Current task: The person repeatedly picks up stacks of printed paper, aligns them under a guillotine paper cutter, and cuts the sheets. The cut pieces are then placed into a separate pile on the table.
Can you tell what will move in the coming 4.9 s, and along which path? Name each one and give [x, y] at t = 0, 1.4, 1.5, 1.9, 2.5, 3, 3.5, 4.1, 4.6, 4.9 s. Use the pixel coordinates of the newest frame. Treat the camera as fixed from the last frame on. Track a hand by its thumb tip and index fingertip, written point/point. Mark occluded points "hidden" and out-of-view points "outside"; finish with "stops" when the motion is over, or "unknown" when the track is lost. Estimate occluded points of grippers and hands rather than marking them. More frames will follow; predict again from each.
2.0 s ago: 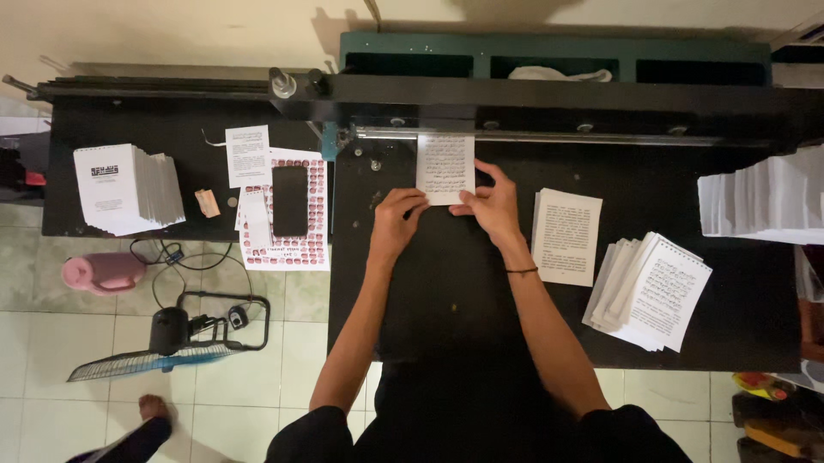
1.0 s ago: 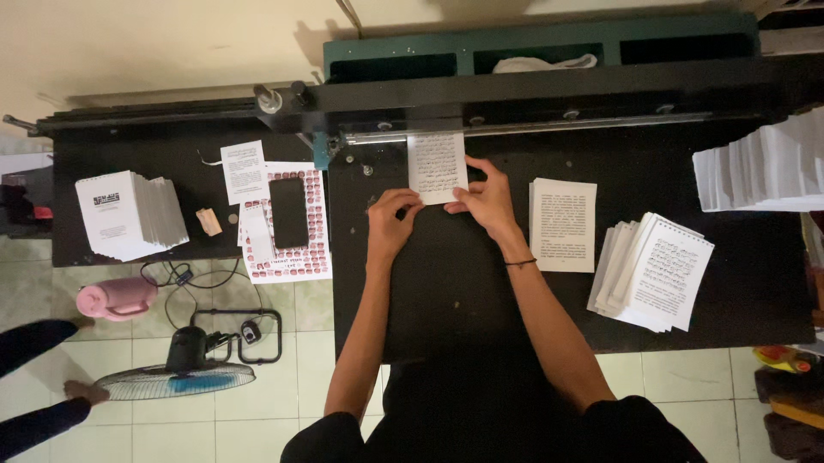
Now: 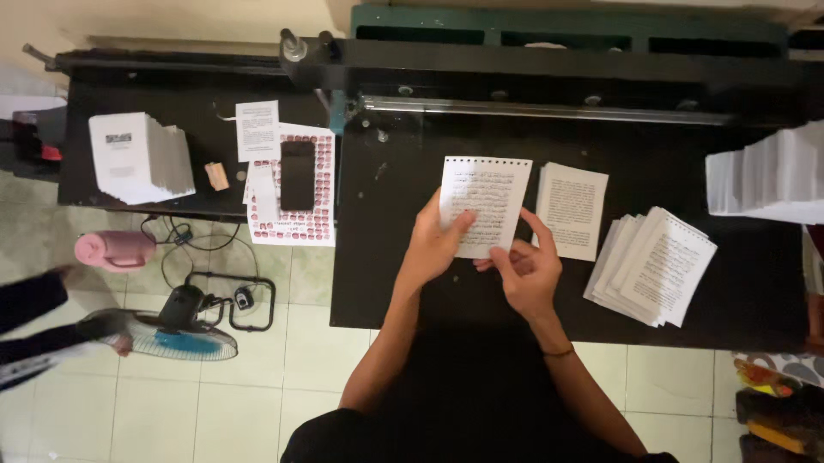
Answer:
bundle of pages with Arabic script: [483, 207] [689, 278] stops
bundle of printed pages with blank back: [570, 211] [576, 211] [577, 211] [581, 209] [520, 238] [504, 257] [471, 171] [451, 137] stops
left hand: [480, 212]/[475, 189] [562, 243]/[552, 208] [561, 242]/[555, 206] [557, 244]/[548, 203] [514, 239]/[500, 235] [499, 255]/[490, 251] [462, 192]/[446, 172] [429, 176]/[429, 164] [432, 174]/[440, 174] [434, 173]/[438, 172]
right hand: [495, 251]/[526, 209] [580, 235]/[605, 223] [580, 237]/[603, 226] [586, 237]/[612, 228] [524, 245]/[539, 244] [498, 252]/[512, 251] [479, 201]/[487, 180] [466, 160]/[483, 137] stops

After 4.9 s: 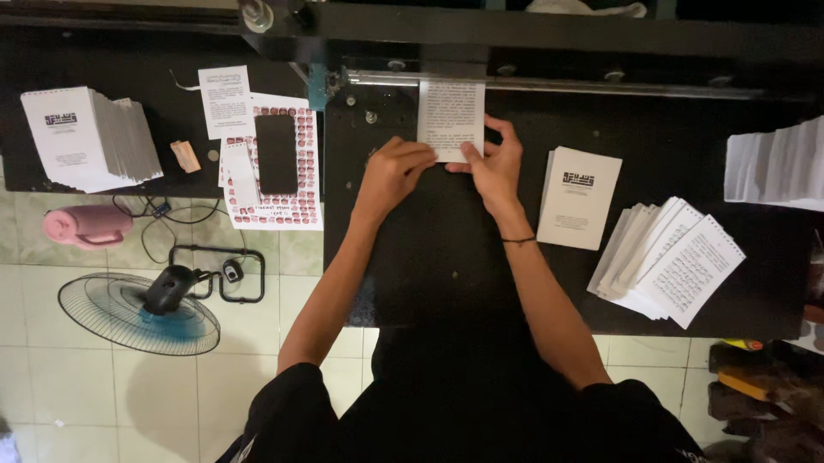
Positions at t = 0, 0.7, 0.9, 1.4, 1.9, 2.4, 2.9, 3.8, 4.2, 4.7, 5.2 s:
bundle of printed pages with blank back: [451, 117] [451, 119] [451, 120] [451, 121] [469, 160] [518, 213] [648, 273] [652, 304] [817, 309] [696, 266] [680, 259]
left hand: [432, 160]/[436, 160] [433, 162]/[433, 163] [432, 163]/[431, 162] [432, 165]/[431, 164] [442, 182]/[411, 151] [519, 232]/[513, 213] [650, 367]/[656, 240] [701, 336]/[749, 288] [503, 221]/[492, 198] [509, 217]/[511, 200] [560, 223]/[554, 188]
right hand: [467, 145]/[485, 116] [472, 152]/[486, 116] [472, 152]/[486, 116] [473, 154]/[485, 118] [485, 199]/[502, 171] [526, 258]/[537, 221] [621, 282]/[616, 238] [610, 307]/[589, 234] [767, 336]/[809, 308] [716, 265]/[723, 267] [606, 239]/[631, 221]

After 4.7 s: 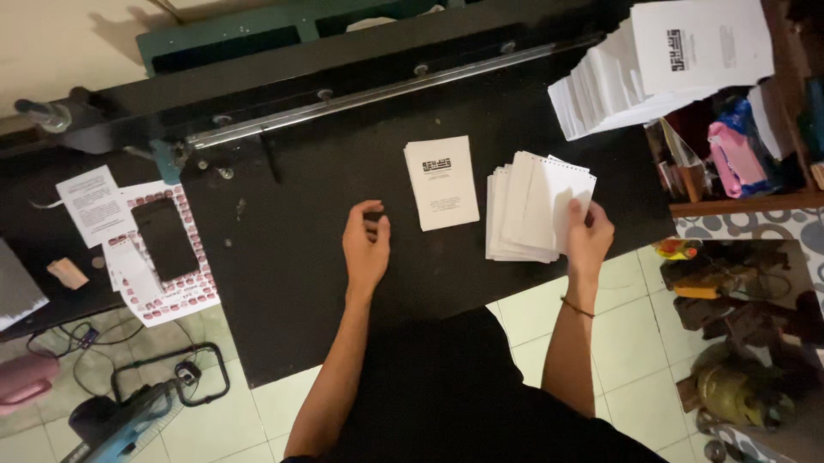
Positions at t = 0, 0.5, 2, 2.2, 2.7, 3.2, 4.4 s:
bundle of printed pages with blank back: [561, 206] [543, 205] stops
bundle of pages with logo cover: [443, 183] [443, 183] [383, 238] [385, 243] [381, 252] [342, 195] [302, 153]
left hand: [381, 219]/[378, 204] [425, 209]/[408, 181] [377, 241]/[362, 236] [377, 243]/[366, 242] [366, 244]/[360, 249] [321, 212]/[305, 190] [289, 195]/[292, 189]
right hand: [573, 199]/[583, 199] [464, 209]/[478, 186] [377, 242]/[391, 233] [376, 243]/[387, 238] [369, 241]/[382, 237] [355, 220]/[359, 189] [319, 172]/[331, 135]

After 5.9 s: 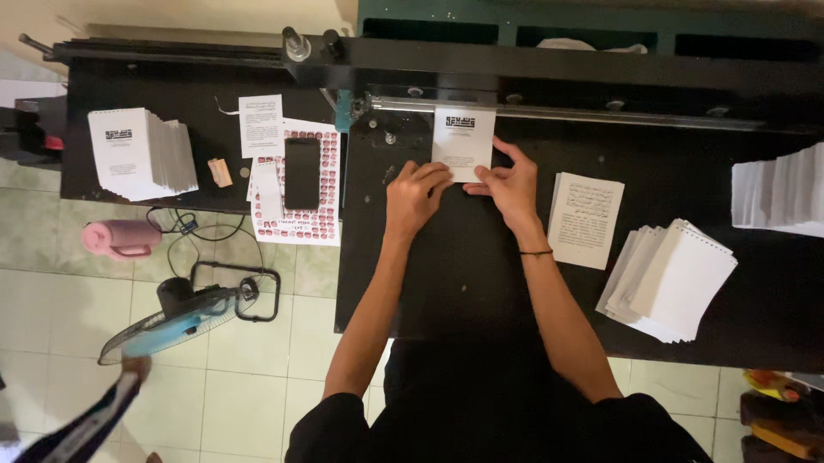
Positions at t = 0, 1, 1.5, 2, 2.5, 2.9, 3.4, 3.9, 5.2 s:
bundle of pages with logo cover: [462, 143] [463, 142] [465, 166] [497, 221] [641, 261] [693, 273] stops
bundle of printed text pages: [586, 221] [586, 221] [586, 221] [586, 221] [586, 221] [586, 221] [590, 220] [596, 219] [515, 241]
left hand: [450, 181]/[449, 179] [450, 181]/[448, 179] [433, 179]/[407, 157] [497, 235]/[490, 217] [535, 251]/[521, 230] [565, 258]/[553, 223] [571, 267]/[561, 222] [566, 255]/[556, 216] [516, 245]/[502, 239]
right hand: [479, 170]/[493, 137] [479, 170]/[494, 137] [479, 203]/[496, 178] [509, 258]/[517, 235] [635, 295]/[666, 292] [657, 284]/[684, 271] [590, 243]/[622, 231] [605, 237]/[626, 233] [516, 246]/[535, 246]

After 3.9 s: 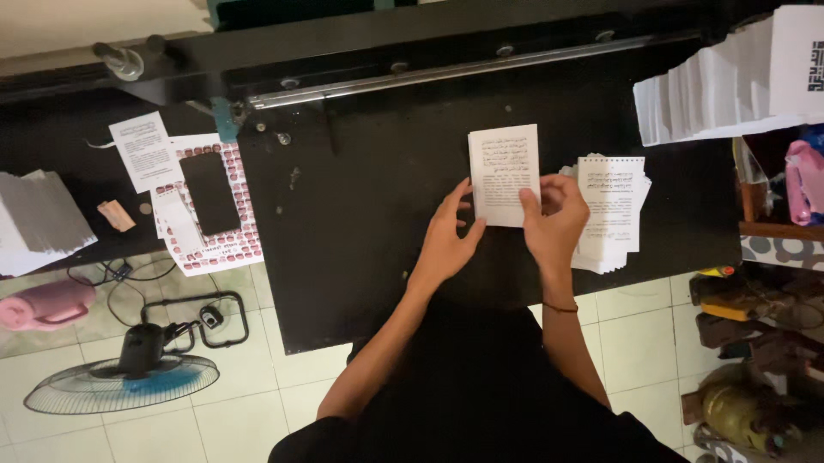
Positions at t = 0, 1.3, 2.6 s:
bundle of printed text pages: [506, 175] [429, 220] [355, 140]
left hand: [483, 220]/[467, 181] [428, 226]/[412, 224] [348, 186]/[330, 160]
right hand: [518, 190]/[536, 182] [431, 224]/[449, 221] [373, 164]/[392, 129]

